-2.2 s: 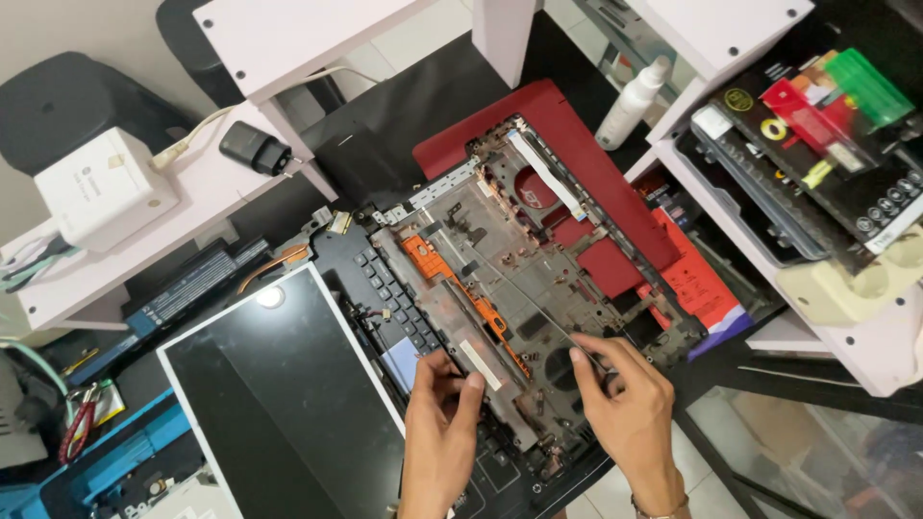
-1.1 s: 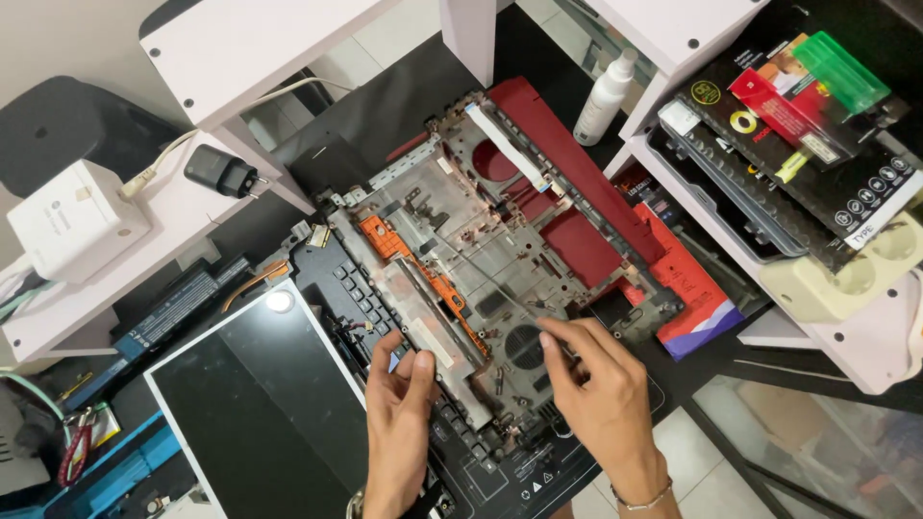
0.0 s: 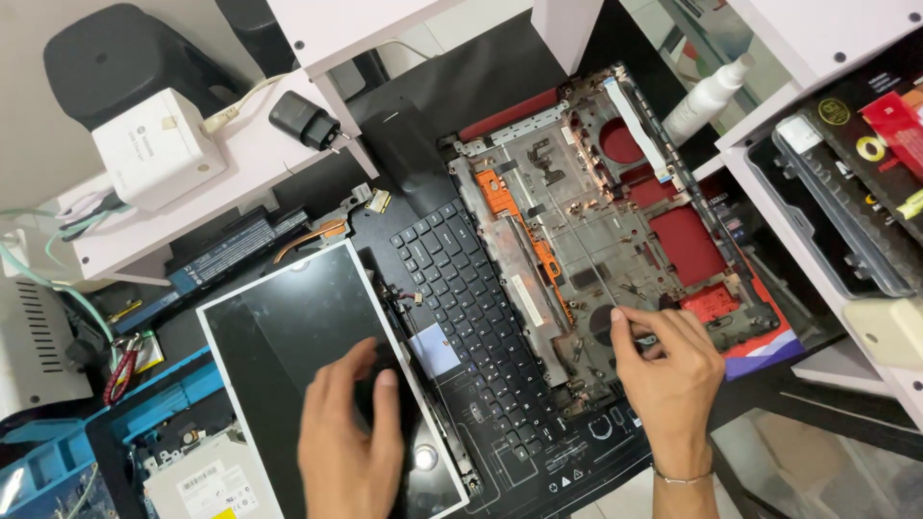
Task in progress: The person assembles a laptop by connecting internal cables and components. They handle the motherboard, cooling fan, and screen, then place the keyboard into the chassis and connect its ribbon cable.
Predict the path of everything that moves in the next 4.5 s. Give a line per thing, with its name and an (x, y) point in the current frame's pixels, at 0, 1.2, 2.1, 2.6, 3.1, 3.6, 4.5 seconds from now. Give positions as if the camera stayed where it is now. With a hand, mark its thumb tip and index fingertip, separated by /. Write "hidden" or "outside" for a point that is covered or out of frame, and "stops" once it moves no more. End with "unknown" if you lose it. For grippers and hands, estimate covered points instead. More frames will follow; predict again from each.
laptop bottom chassis with red and orange parts: (606, 242) (640, 203) stops
white-edged LCD screen panel: (329, 389) (316, 405) (288, 420) (285, 427) (291, 420) (312, 406) (550, 295)
thin metal hinge bracket: hidden hidden (430, 367) (436, 367) (450, 364) (545, 291) (661, 238)
left hand: (386, 375)/(368, 345) (291, 458)/(233, 441) (220, 504)/(217, 481) (220, 506)/(216, 486) (230, 503)/(224, 484) (246, 484)/(242, 464) (448, 330)/(450, 314)
right hand: (618, 314)/(623, 310) (419, 450)/(426, 385) (451, 415)/(464, 415) (459, 425)/(467, 420) (476, 419)/(483, 407) (559, 339)/(567, 331) (667, 265)/(669, 256)

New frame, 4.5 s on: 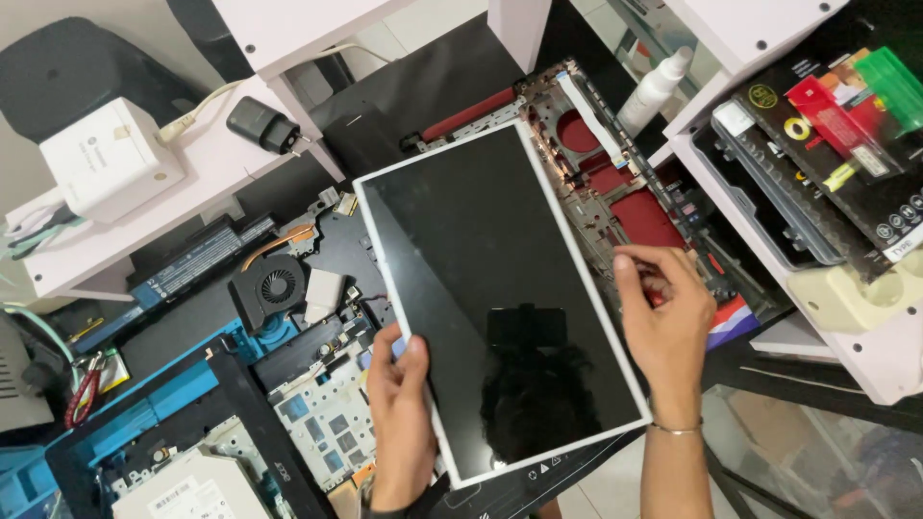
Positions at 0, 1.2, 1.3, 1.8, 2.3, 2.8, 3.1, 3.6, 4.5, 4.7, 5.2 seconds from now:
white-edged LCD screen panel: (499, 296) (508, 264) stops
black laptop keyboard: (450, 321) (450, 321) (450, 321) (450, 321) (453, 320) (397, 327) (534, 266) (592, 232) (575, 230) stops
tiny screw: hidden hidden hidden hidden hidden hidden (405, 352) (423, 357) (464, 367) (469, 375) (523, 390)
left hand: (417, 337)/(420, 322) (447, 357)/(439, 324) (418, 369)/(410, 341) (424, 381)/(406, 343) (445, 368)/(440, 365) (365, 394)/(367, 380) (365, 373)/(368, 361) (412, 357)/(406, 350) (457, 378)/(453, 372) (462, 381)/(457, 373) (521, 394)/(511, 364)
right hand: (620, 259)/(623, 251) (620, 253)/(633, 226) (608, 271)/(621, 242) (466, 442)/(458, 397) (468, 436)/(459, 400) (491, 400)/(495, 359) (614, 315)/(613, 289) (671, 286)/(681, 270) (492, 364)/(484, 348) (481, 372)/(472, 364) (526, 391)/(524, 387)

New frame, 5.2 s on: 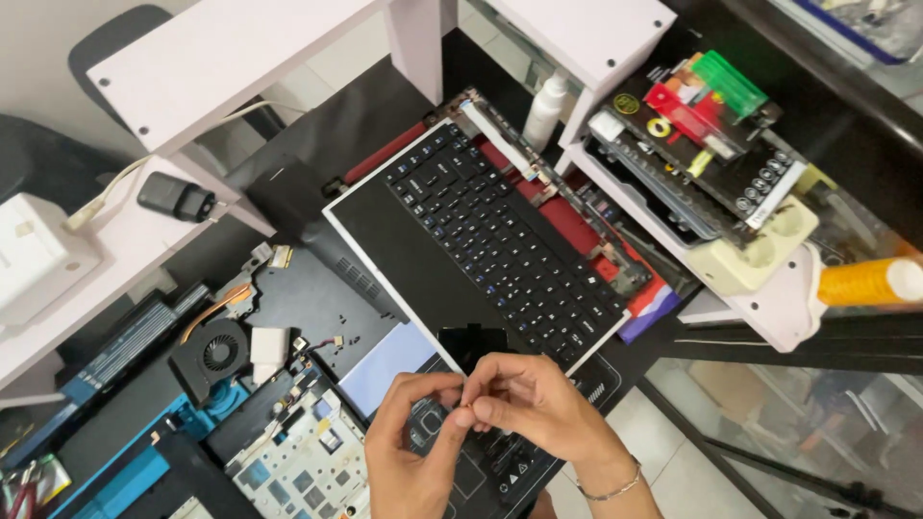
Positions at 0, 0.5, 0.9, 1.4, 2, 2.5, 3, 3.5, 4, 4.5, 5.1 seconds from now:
short cable with white connector: (325, 343) (325, 343) (325, 343) (325, 343) (325, 343) (325, 343) (324, 335) (306, 316) stops
tiny screw: (470, 407) (869, 38) hidden hidden hidden hidden hidden hidden hidden hidden hidden
left hand: (471, 410)/(456, 384) (451, 396)/(458, 385) (411, 396)/(414, 385) (328, 404)/(314, 383) (326, 414)/(304, 387) (304, 356)/(293, 342) (305, 351)/(294, 346) (283, 347)/(280, 336) (311, 377)/(299, 365) (322, 381)/(316, 364) (328, 368)/(326, 352)
right hand: (475, 406)/(473, 403) (875, 49)/(898, 44) (786, 118)/(803, 117) (363, 410)/(358, 379) (341, 356)/(343, 312) (356, 371)/(372, 322) (359, 367)/(384, 317) (362, 361)/(382, 315) (370, 364)/(383, 310) (371, 364)/(379, 317) (372, 368)/(383, 318)

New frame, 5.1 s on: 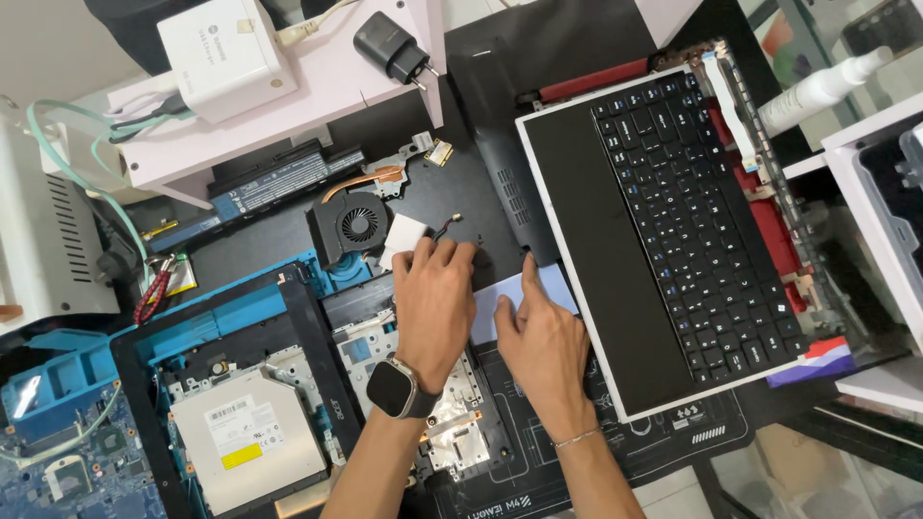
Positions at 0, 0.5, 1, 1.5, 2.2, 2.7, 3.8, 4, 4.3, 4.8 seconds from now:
black vented access cover: (505, 156) (504, 152) (498, 155) (497, 147) (496, 140) (494, 138) (503, 147) (499, 147) (493, 155) (493, 155)
left hand: (460, 282)/(467, 266) (491, 293)/(490, 234) (495, 291)/(497, 232) (507, 277)/(521, 263) (510, 279)/(519, 268) (505, 282)/(521, 262) (448, 260)/(470, 235) (464, 275)/(468, 252) (468, 259)/(472, 246) (477, 260)/(477, 245)
right hand: (502, 301)/(529, 257) (506, 303)/(536, 254) (508, 307)/(542, 256) (509, 310)/(542, 257) (511, 310)/(543, 256) (510, 311)/(545, 255) (513, 306)/(547, 251) (512, 304)/(543, 255) (513, 304)/(539, 258) (515, 304)/(539, 262)

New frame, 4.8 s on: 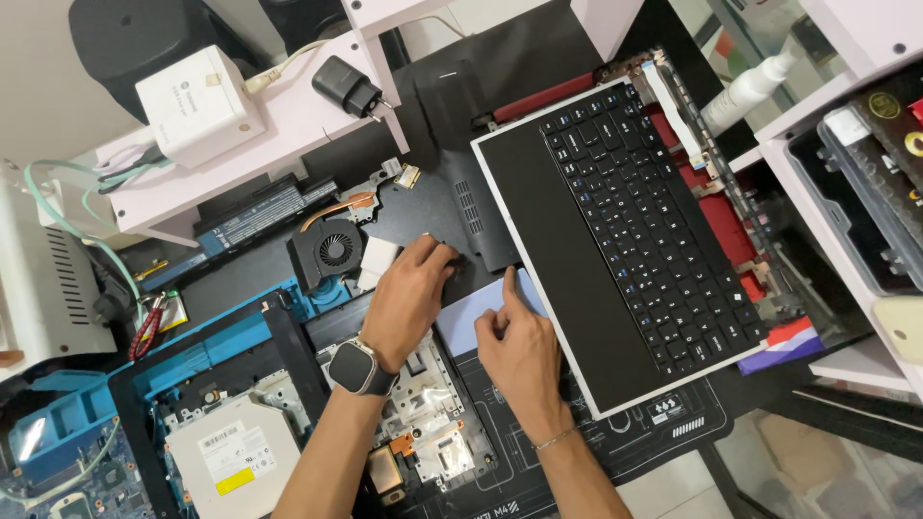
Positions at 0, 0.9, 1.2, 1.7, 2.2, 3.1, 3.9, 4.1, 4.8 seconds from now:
short cable with white connector: (425, 236) (401, 233) (407, 246) (407, 246) (407, 246) (407, 246) (407, 246) (407, 246) hidden
left hand: (447, 273)/(446, 259) (387, 228)/(398, 209) (387, 220)/(400, 189) (420, 272)/(437, 255) (415, 285)/(437, 260) (326, 439)/(332, 410) outside outside outside
right hand: (488, 312)/(508, 270) (467, 298)/(482, 266) (459, 294)/(469, 265) (462, 298)/(466, 259) (466, 306)/(472, 259) (447, 319)/(453, 271) outside/(191, 505) outside outside

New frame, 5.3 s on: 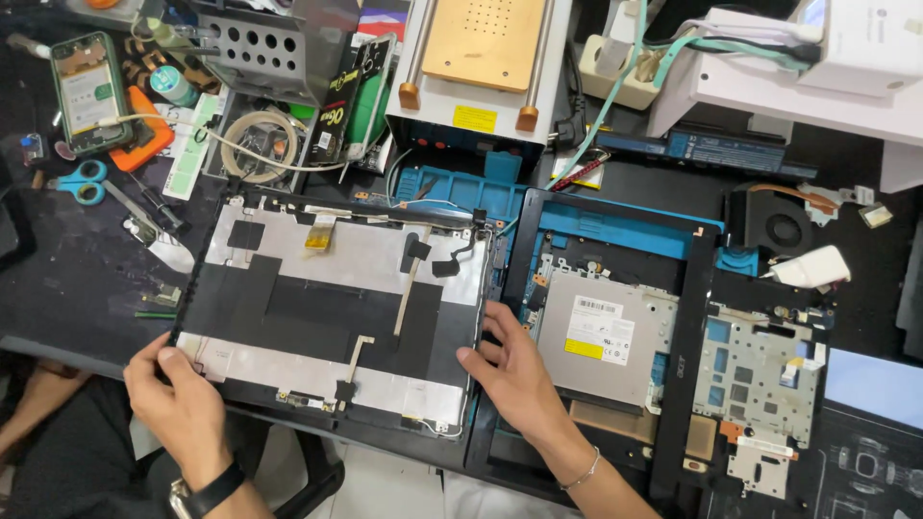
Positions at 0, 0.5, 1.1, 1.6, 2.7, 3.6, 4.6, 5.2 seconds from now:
laptop lid cover with foil lining and cables: (335, 310) (522, 315) (705, 343) (733, 345) (737, 350) (740, 340) (734, 342) (724, 345)
left hand: (168, 355)/(172, 344) (328, 350)/(331, 339) (492, 336)/(482, 327) (532, 334)/(518, 333) (533, 337)/(522, 343) (513, 337)/(505, 347) (526, 336)/(517, 342) (530, 339)/(523, 345)
right hand: (460, 352)/(463, 310) (655, 375)/(661, 327) (833, 434)/(842, 385) (847, 428)/(855, 381) (851, 425)/(874, 391) (857, 434)/(884, 402) (852, 426)/(879, 393) (846, 425)/(872, 394)

